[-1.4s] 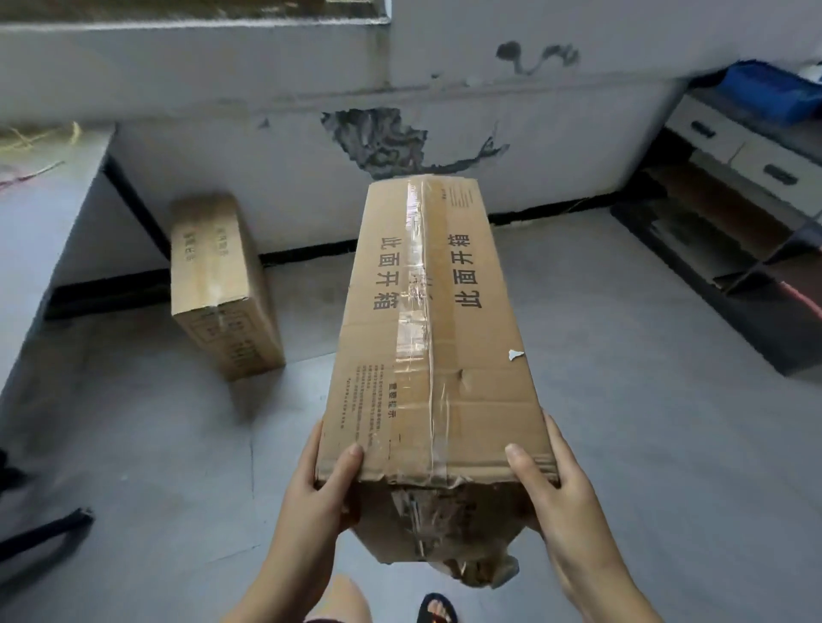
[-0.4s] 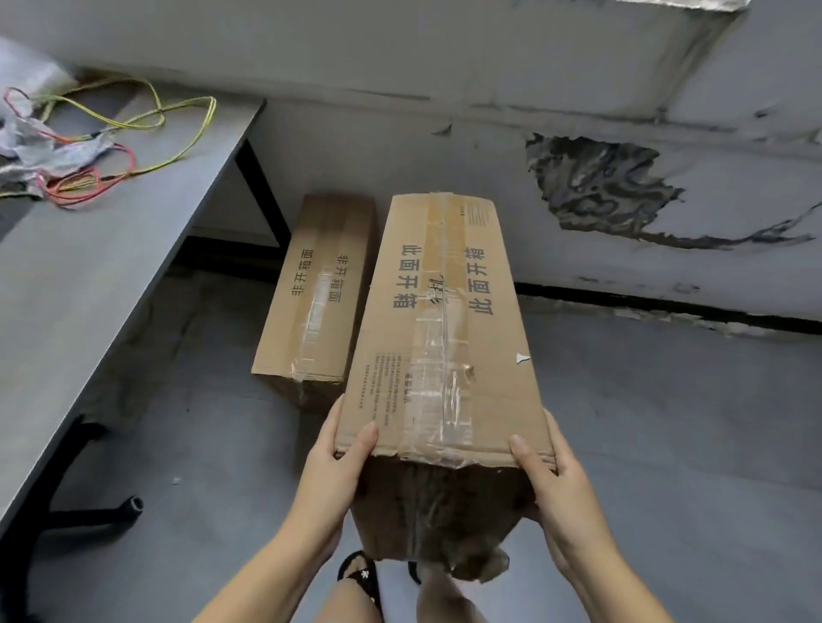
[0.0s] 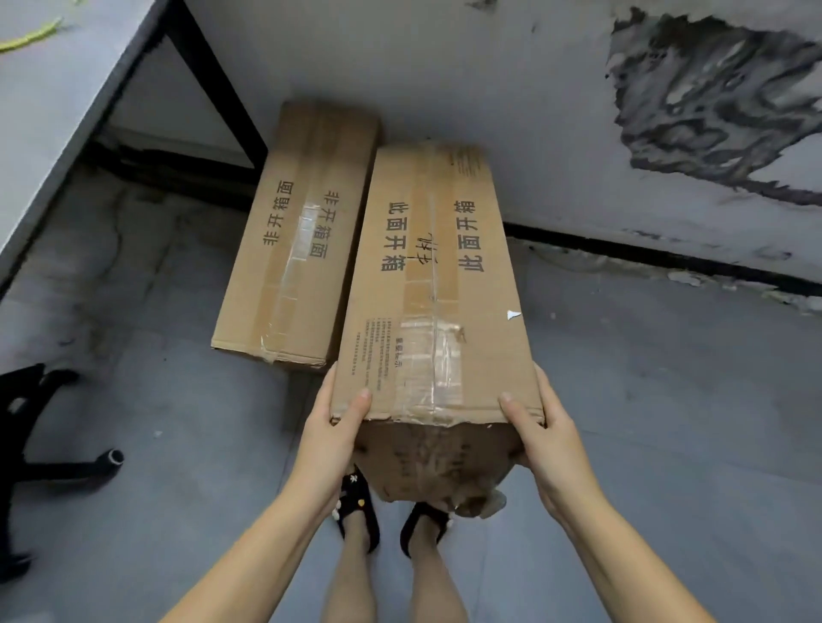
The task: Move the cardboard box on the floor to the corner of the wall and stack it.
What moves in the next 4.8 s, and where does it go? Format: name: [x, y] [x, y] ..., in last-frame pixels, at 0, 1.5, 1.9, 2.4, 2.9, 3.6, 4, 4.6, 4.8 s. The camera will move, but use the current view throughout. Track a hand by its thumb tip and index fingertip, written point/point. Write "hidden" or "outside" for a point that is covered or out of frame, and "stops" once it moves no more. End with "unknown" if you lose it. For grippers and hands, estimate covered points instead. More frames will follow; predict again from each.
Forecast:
taped long cardboard box with small white scrap: [434, 306] [410, 259] stops
left hand: [369, 388]/[356, 353] [327, 364]/[315, 356] [300, 520]/[312, 462] outside outside unknown
right hand: [497, 395]/[518, 357] [429, 366]/[450, 348] [501, 540]/[522, 456] outside outside unknown

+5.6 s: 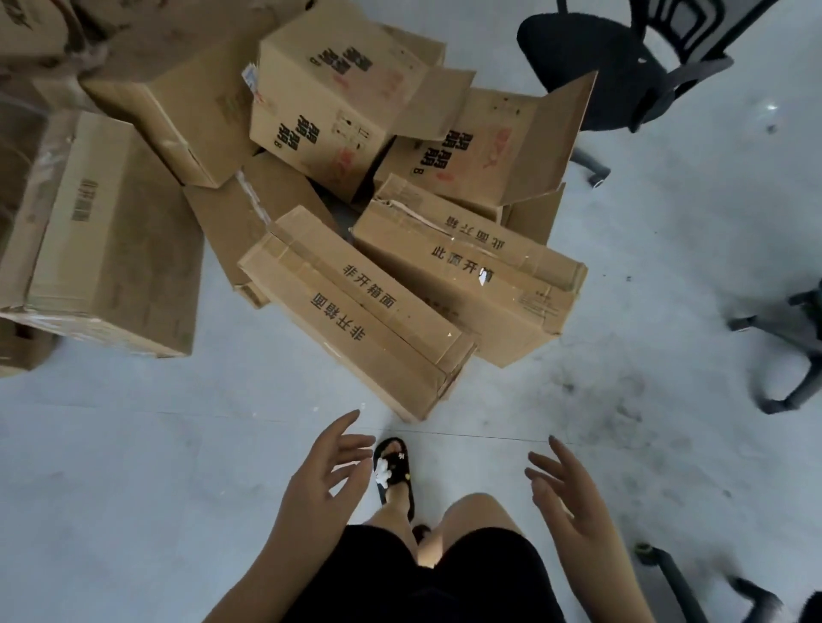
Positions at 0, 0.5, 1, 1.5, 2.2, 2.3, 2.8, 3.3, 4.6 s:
long cardboard box with raised top flaps: [357, 312] [357, 312] [362, 323] [332, 327] [184, 522] [115, 599] outside hidden hidden
left hand: [365, 464]/[364, 420] [407, 389]/[390, 373] [414, 385]/[405, 399] [377, 397]/[374, 396] outside outside outside unknown
right hand: [532, 489]/[541, 444] [491, 335]/[484, 317] [446, 339]/[441, 334] [418, 327]/[407, 312] [285, 492]/[256, 472] [216, 575]/[187, 539] outside unknown

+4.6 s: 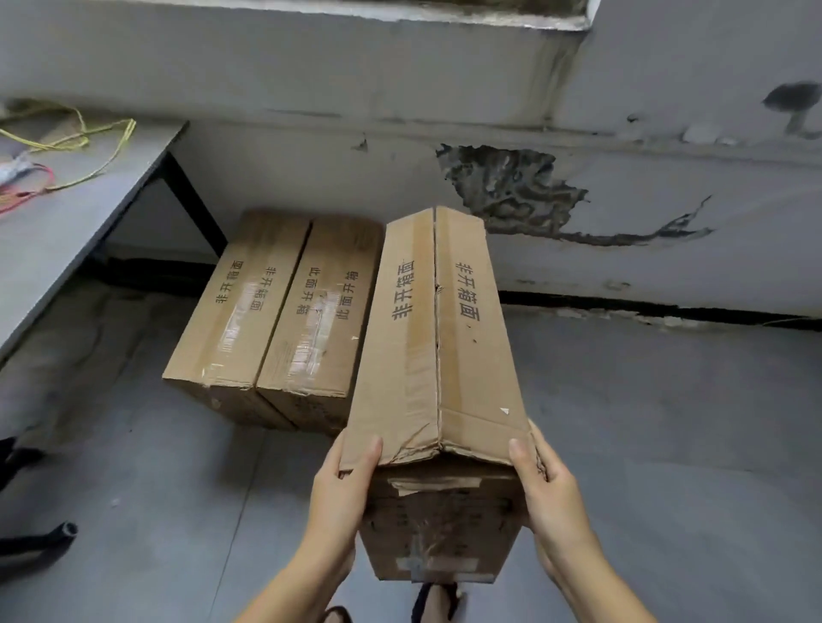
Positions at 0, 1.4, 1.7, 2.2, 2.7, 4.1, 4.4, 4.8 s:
long cardboard box with raised top flaps: [439, 372] [402, 318] [404, 309] [409, 311] [409, 311] hidden hidden hidden
left hand: [378, 437]/[371, 416] [355, 400]/[354, 404] [350, 396]/[348, 400] [358, 407]/[368, 378] [428, 515]/[446, 457] unknown
right hand: [506, 443]/[515, 415] [425, 394]/[431, 384] [429, 385]/[433, 375] [455, 419]/[462, 372] [591, 577]/[632, 498] unknown

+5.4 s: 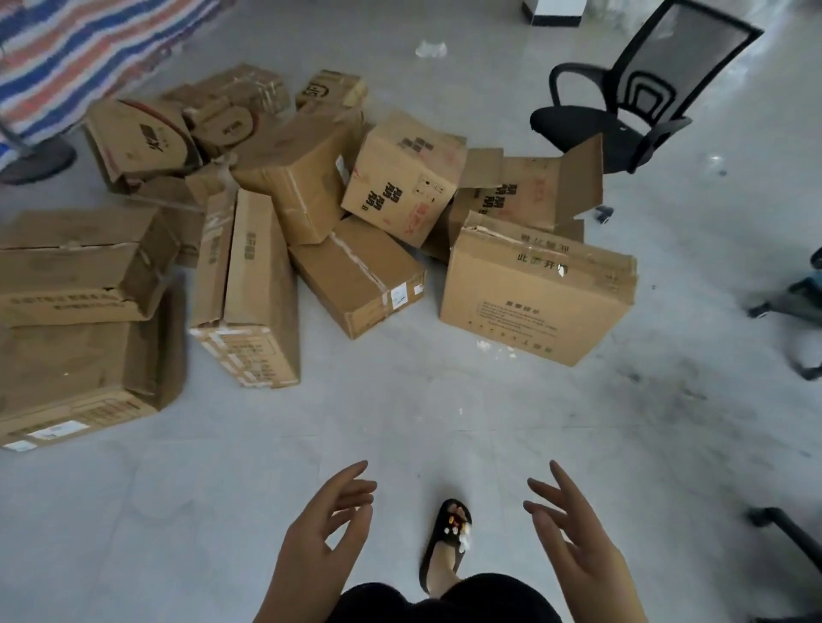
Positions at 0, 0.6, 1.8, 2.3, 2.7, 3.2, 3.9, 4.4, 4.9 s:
long cardboard box with torn seam and white labels: [537, 289] [537, 289] [528, 274] [526, 279] [549, 257] [586, 228] [620, 428] outside outside
left hand: [371, 518]/[380, 475] [479, 239]/[491, 217] [618, 284]/[599, 296] [612, 282]/[594, 296] [599, 256]/[588, 263] [699, 231]/[679, 238] outside outside outside
right hand: [531, 522]/[537, 467] [580, 273]/[599, 228] [628, 243]/[624, 236] [614, 253]/[609, 254] [617, 218]/[613, 216] [694, 177]/[683, 176] [725, 321]/[711, 328] [688, 620]/outside outside

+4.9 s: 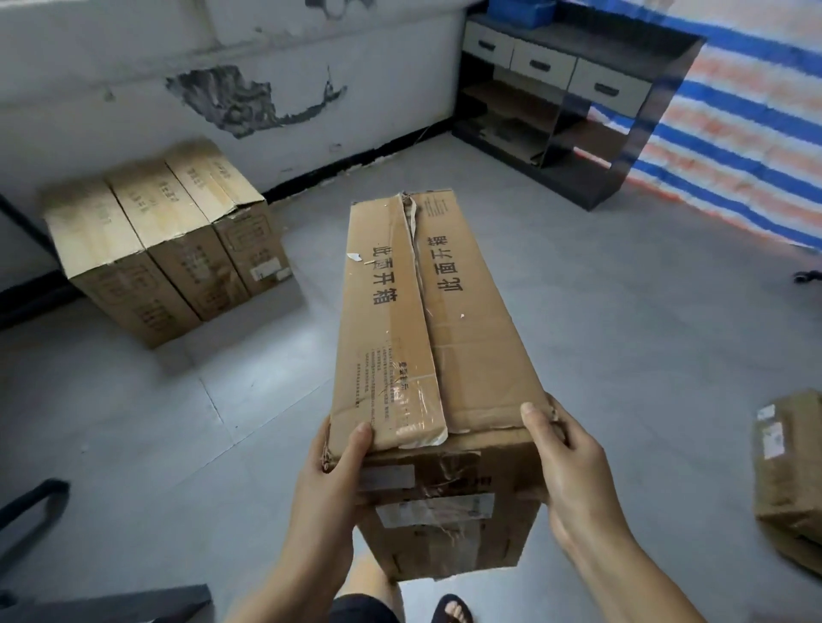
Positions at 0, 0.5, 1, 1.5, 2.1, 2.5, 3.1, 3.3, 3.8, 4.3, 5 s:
long cardboard box with torn seam and white labels: [434, 360] [406, 246] [355, 203] [316, 186] [294, 210] [289, 227] [274, 222] stops
left hand: [371, 425]/[374, 404] [329, 186]/[330, 178] [304, 120]/[301, 118] [277, 96]/[270, 105] [269, 154]/[258, 162] [286, 196]/[280, 205] [273, 177]/[267, 188] [265, 129]/[259, 135] [288, 65]/[282, 61] [283, 62]/[289, 56] [348, 107]/[361, 91]
right hand: [527, 400]/[523, 388] [428, 173]/[432, 180] [372, 106]/[376, 114] [326, 83]/[331, 95] [311, 150]/[313, 153] [316, 182]/[315, 181] [304, 163]/[308, 164] [301, 126]/[296, 120] [320, 55]/[320, 53] [335, 98]/[333, 61] [382, 146]/[389, 108]

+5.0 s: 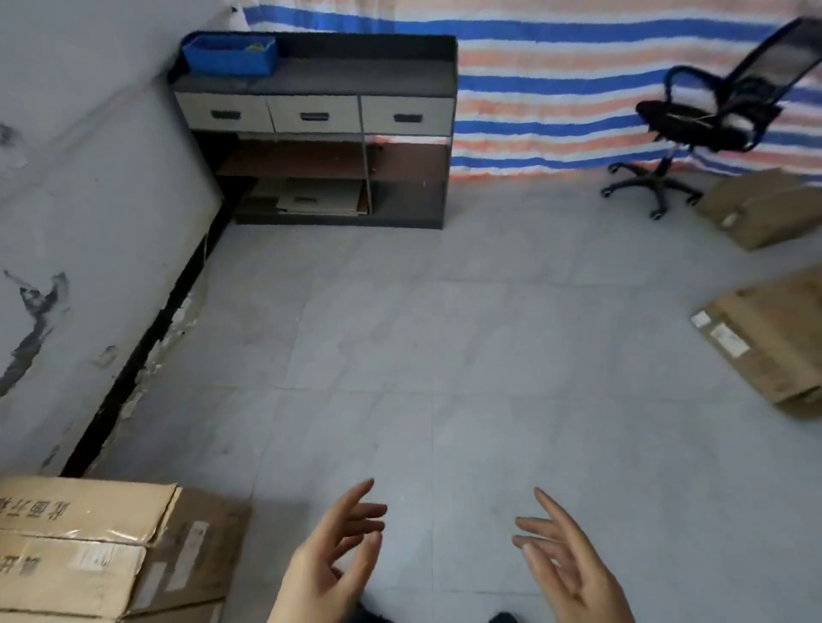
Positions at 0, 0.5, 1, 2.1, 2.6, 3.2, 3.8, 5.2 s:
narrow cardboard box with loose flaps and tape: hidden outside outside outside outside outside outside [704, 320]
left hand: [380, 546]/[385, 491] [660, 545]/[707, 505] [817, 388]/outside outside outside outside outside outside
right hand: [519, 556]/[522, 508] outside outside outside outside outside outside outside

